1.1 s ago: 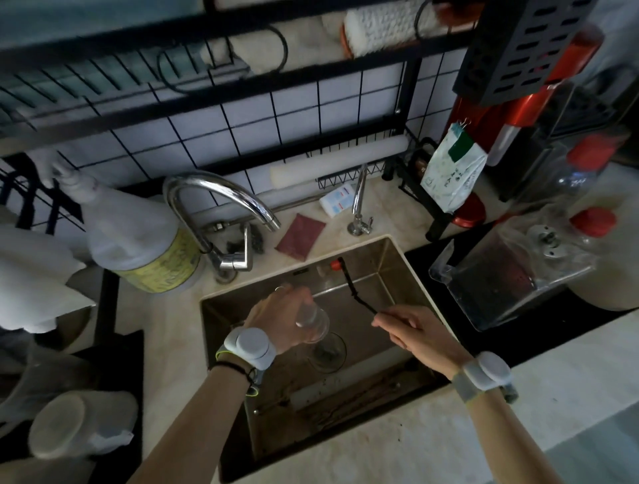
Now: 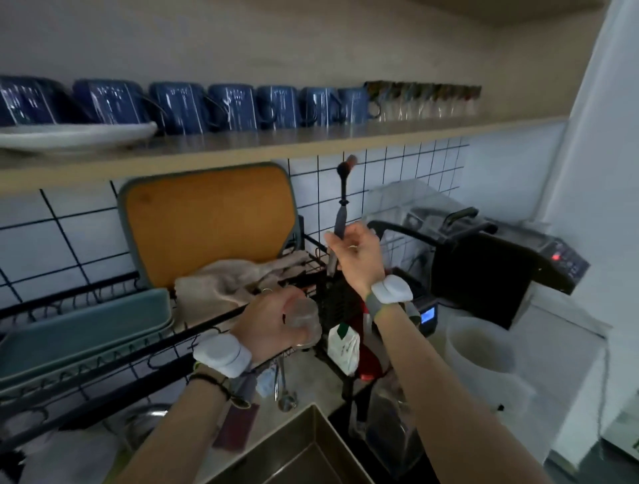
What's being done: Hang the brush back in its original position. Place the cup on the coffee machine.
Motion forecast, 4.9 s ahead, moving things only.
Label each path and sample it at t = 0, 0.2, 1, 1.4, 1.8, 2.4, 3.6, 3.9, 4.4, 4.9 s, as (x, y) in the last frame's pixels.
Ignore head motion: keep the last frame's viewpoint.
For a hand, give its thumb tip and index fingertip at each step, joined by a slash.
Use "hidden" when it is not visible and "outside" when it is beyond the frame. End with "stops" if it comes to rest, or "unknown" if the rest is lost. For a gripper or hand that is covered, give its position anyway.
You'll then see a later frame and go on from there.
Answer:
black cleaning brush with red tip: (341, 215) (357, 203) (319, 271) (321, 277) (310, 278) hidden hidden hidden hidden hidden
small clear cup: (303, 321) (301, 303) (290, 307) (280, 313) (248, 297) outside hidden hidden hidden hidden
left hand: (311, 331)/(309, 305) (312, 311)/(306, 287) (306, 316)/(290, 287) (294, 321)/(280, 295) (261, 304)/(240, 271) outside unknown
right hand: (328, 234)/(337, 243) (337, 217)/(352, 232) (311, 276)/(339, 287) (317, 291)/(336, 284) (309, 265)/(309, 222) outside unknown

